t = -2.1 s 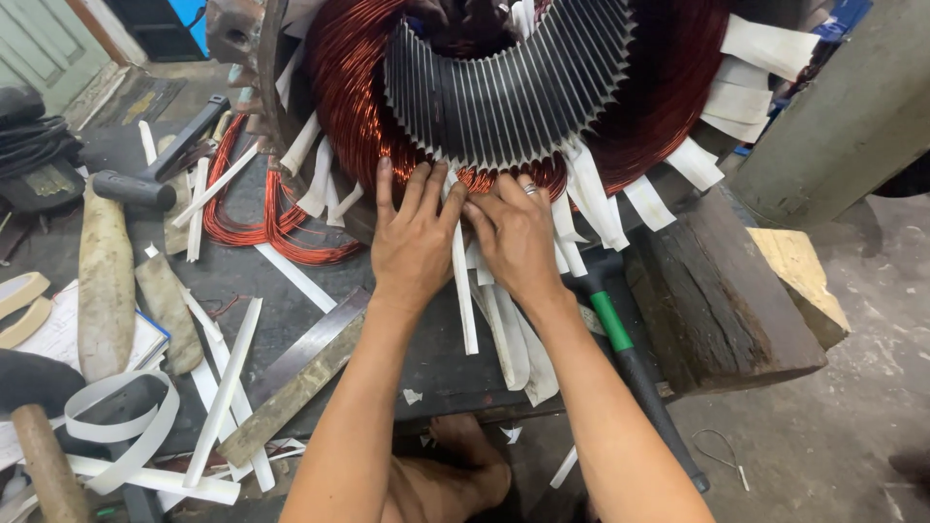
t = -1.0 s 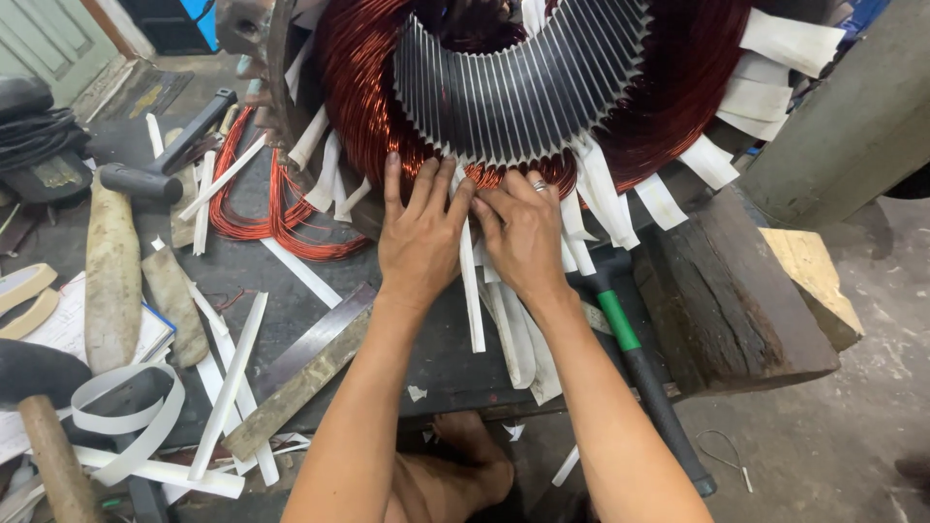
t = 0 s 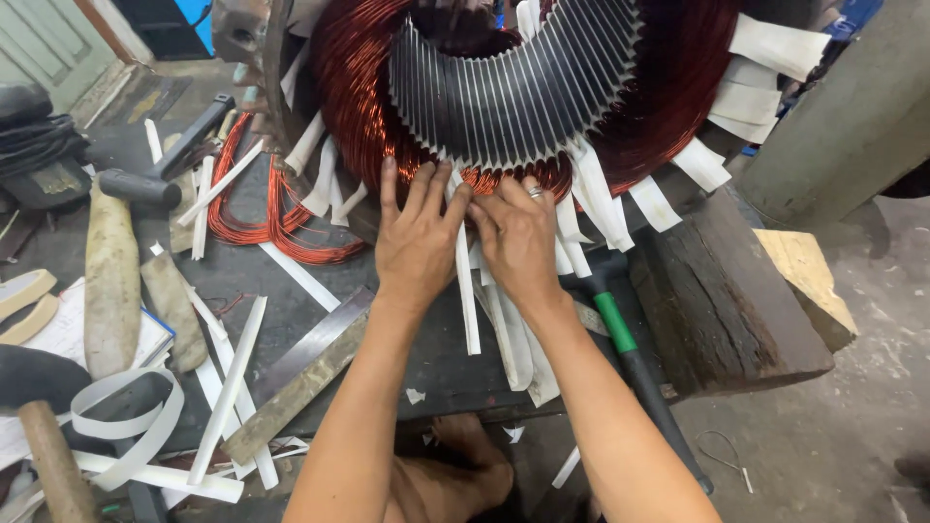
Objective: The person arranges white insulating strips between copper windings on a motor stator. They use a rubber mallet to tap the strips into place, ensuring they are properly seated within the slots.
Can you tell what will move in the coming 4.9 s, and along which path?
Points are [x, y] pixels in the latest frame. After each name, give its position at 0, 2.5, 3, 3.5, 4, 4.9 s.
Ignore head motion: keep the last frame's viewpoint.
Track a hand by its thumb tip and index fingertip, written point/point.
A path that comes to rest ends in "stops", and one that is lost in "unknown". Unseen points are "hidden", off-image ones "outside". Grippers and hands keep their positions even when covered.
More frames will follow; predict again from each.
right hand: [471, 207]/[472, 209] [510, 290]/[483, 281] [476, 219]/[478, 207] [475, 211]/[482, 203] stops

